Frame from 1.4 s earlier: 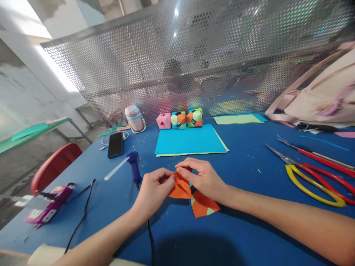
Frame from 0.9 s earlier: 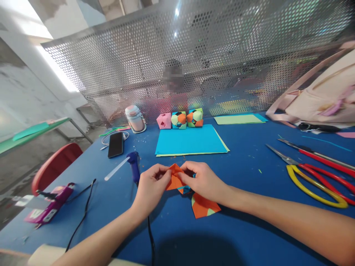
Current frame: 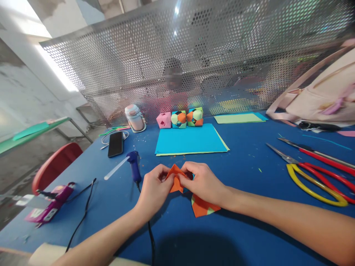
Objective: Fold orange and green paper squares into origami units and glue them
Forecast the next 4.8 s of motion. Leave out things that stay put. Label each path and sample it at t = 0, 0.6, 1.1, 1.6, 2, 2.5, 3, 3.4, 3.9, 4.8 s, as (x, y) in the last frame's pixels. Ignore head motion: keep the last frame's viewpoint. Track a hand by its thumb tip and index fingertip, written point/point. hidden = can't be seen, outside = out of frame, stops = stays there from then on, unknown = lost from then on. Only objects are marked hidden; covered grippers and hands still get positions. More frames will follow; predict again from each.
orange origami unit: (176, 180) (175, 181) (169, 170) (167, 170) (167, 171) (183, 179) (177, 169) (179, 160) stops
orange and green origami unit: (204, 206) (204, 206) (204, 206) (204, 206) (204, 206) (192, 203) (181, 195) (174, 190) stops
stack of blue and green paper: (190, 140) (190, 140) (190, 140) (190, 140) (185, 139) (184, 138) (200, 132) (219, 141) (222, 144) (223, 149)
blue hot glue gun: (134, 165) (134, 165) (134, 165) (134, 165) (134, 165) (134, 165) (134, 165) (134, 165) (133, 161) (130, 148)
left hand: (174, 174)/(172, 179) (177, 174)/(179, 177) (169, 166)/(170, 167) (167, 167)/(170, 164) (172, 172)/(174, 164) (194, 226)/(203, 204) (186, 197)/(192, 187) (162, 192)/(158, 200) (139, 165)/(132, 172) (131, 156)/(124, 162)
right hand: (180, 175)/(186, 182) (179, 173)/(184, 182) (190, 181)/(182, 170) (180, 196)/(173, 189) (203, 160)/(197, 147) (209, 146)/(204, 147) (230, 137)/(226, 140) (260, 156)/(263, 166) (261, 165)/(254, 166) (260, 167)/(252, 166)

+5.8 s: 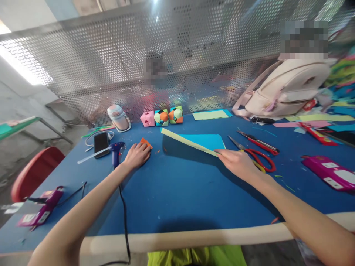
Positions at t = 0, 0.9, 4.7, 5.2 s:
stack of blue and green paper: (193, 143) (193, 161) (185, 141) (185, 136)
left hand: (150, 153)/(152, 150) (167, 187)/(169, 172) unknown
right hand: (219, 154)/(213, 153) (218, 176)/(212, 159) (158, 153)/(159, 155) (158, 154)/(159, 156)

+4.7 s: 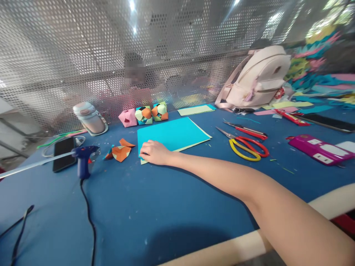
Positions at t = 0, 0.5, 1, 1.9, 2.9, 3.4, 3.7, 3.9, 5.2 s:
stack of blue and green paper: (172, 137) (173, 130) stops
blue paper sheet: hidden hidden (172, 136) (194, 160) (205, 186) (221, 211) (217, 201) (204, 184) (192, 181)
right hand: (141, 155)/(143, 157) (141, 155)/(142, 158) (139, 149)/(144, 150) (205, 187)/(216, 190) (220, 178)/(215, 174) (212, 156)/(203, 143) (207, 147)/(197, 132) (207, 136)/(199, 124) (209, 151)/(203, 153)

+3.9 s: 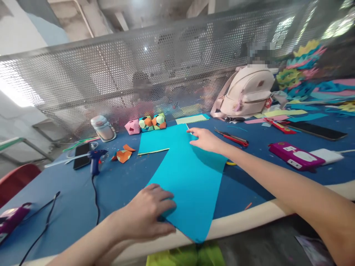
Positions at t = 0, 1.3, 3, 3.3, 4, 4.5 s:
blue paper sheet: (187, 183) (176, 180) (171, 154) (190, 170) (184, 195) (184, 161)
right hand: (191, 143)/(186, 133) (190, 156)/(185, 157) (196, 138)/(200, 139) (198, 132)/(196, 132) (176, 154)/(169, 147) (190, 143)/(191, 142)

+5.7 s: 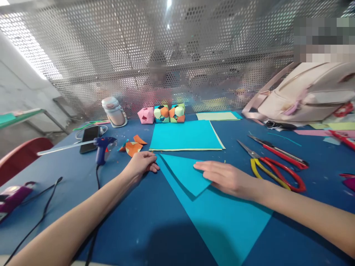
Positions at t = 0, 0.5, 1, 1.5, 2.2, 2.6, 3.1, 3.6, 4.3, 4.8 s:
right hand: (210, 179)/(202, 181) (209, 188)/(198, 186) (205, 194)/(191, 192) (207, 195)/(192, 197) (207, 195)/(193, 197) (205, 197)/(195, 197) (205, 199)/(194, 199) (205, 203)/(194, 200) stops

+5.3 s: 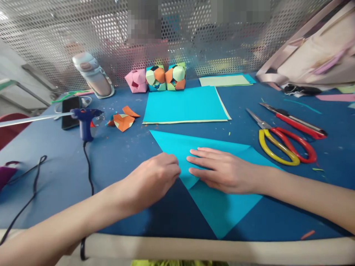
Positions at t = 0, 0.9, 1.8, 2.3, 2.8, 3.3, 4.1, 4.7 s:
left hand: (179, 172)/(178, 180) (185, 183)/(181, 191) (189, 185)/(191, 185) (190, 187)/(190, 189) (192, 189)/(190, 192) (190, 187)/(188, 190) stops
right hand: (203, 178)/(191, 174) (202, 179)/(191, 173) (201, 171)/(186, 165) (167, 161)/(157, 150) (154, 153)/(149, 136) (157, 162)/(147, 147) (225, 162)/(213, 135) (170, 154)/(156, 141)

